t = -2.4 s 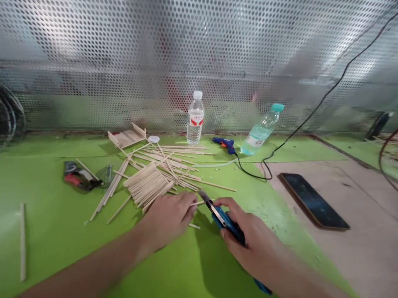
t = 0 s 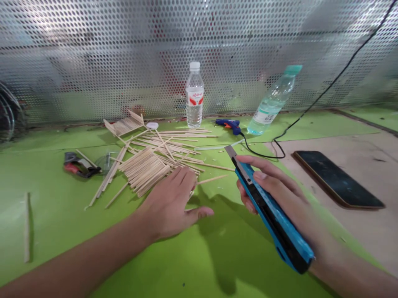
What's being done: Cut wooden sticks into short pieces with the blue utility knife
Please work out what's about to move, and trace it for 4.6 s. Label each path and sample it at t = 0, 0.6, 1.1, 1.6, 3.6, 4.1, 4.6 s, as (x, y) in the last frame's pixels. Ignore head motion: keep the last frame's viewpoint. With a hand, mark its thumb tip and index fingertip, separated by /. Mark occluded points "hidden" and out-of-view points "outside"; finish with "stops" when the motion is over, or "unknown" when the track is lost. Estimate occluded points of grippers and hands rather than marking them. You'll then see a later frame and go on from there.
blue utility knife: (271, 212) (270, 208) (254, 227) (252, 231) stops
thin wooden stick: (210, 180) (214, 187) (215, 186) (212, 184) (220, 173) (220, 173) (216, 188)
left hand: (213, 209)/(194, 194) (198, 195)/(197, 197) (201, 195)/(197, 197) (202, 193)/(197, 198) unknown
right hand: (251, 169)/(238, 159) (252, 167)/(242, 157) (229, 188)/(220, 176) (300, 143)/(297, 142) (240, 184)/(240, 192) (240, 184)/(239, 192) (235, 191)/(231, 197)

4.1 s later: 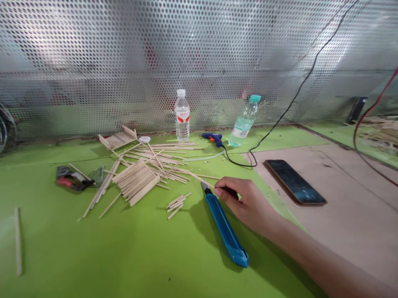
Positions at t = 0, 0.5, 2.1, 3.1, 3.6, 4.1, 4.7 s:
blue utility knife: (226, 228) (226, 228) (226, 228) (226, 228) (226, 228) (230, 225) (234, 217)
thin wooden stick: (202, 180) (199, 194) (196, 206) (190, 206) stops
right hand: (216, 189)/(216, 196) (213, 196)/(211, 200) (215, 190)/(210, 195) (209, 209)/(204, 196) (209, 208)/(204, 196) (214, 203)/(208, 186) (222, 203)/(211, 186)

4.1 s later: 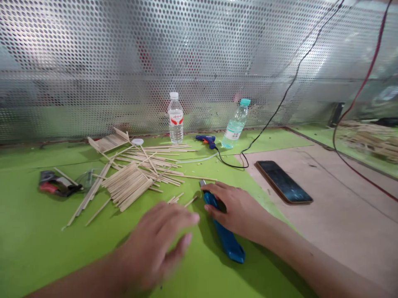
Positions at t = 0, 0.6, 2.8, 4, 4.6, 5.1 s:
blue utility knife: (223, 226) (227, 218) (226, 226) (223, 223) (220, 228) (219, 231)
left hand: (187, 230)/(192, 216) (178, 211)/(180, 211) (177, 246)/(183, 230) (177, 205)/(177, 210) (179, 213)/(176, 218) (178, 217)/(178, 221)
right hand: (207, 204)/(201, 188) (214, 204)/(204, 188) (209, 209)/(198, 199) (206, 210)/(206, 212) (211, 221)/(197, 206) (210, 222)/(195, 208)

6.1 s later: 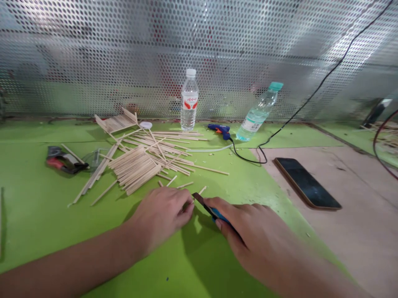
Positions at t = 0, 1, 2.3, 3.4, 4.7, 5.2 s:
black smartphone in brown case: (307, 183) (307, 183) (299, 177) (303, 175) (296, 175) (300, 179)
left hand: (188, 208)/(186, 212) (187, 205)/(196, 190) (194, 206)/(199, 194) (190, 202)/(198, 202) stops
right hand: (223, 217)/(204, 203) (223, 216)/(204, 203) (300, 184)/(311, 179) (311, 178)/(307, 169) (310, 185)/(303, 167) (313, 171)/(310, 170)

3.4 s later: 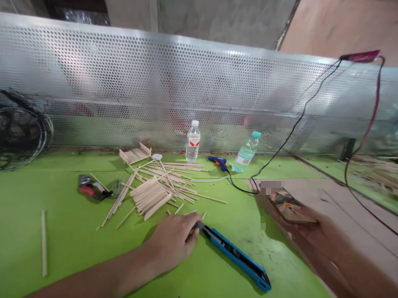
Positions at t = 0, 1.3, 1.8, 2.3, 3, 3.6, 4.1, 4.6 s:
right hand: (293, 209)/(290, 201) (293, 216)/(288, 199) (297, 203)/(296, 202) (296, 206)/(296, 201) (303, 213)/(296, 202) (299, 216)/(295, 202) (305, 211)/(297, 202) (298, 206)/(296, 202)

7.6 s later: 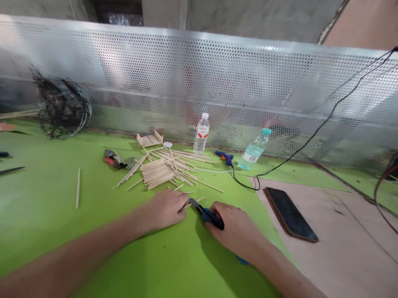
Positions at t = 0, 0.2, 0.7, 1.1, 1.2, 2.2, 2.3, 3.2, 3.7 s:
blue utility knife: (218, 225) (220, 222) (221, 206) (226, 213) (225, 214) (221, 219) (220, 219) (220, 224) (220, 224)
thin wooden stick: (193, 204) (193, 201) (194, 192) (197, 180) (201, 183) (210, 198) stops
left hand: (182, 209)/(182, 212) (183, 209)/(182, 212) (192, 195)/(190, 205) (189, 187)/(189, 198) (194, 192)/(194, 200) (204, 209)/(206, 209) (207, 213)/(206, 209) (208, 215)/(205, 207) (209, 214)/(205, 211)
right hand: (210, 224)/(214, 220) (215, 219)/(219, 217) (217, 207)/(215, 194) (220, 207)/(209, 194) (218, 206)/(207, 194) (211, 215)/(205, 212) (211, 215)/(205, 212) (206, 219)/(204, 217) (206, 220)/(205, 220)

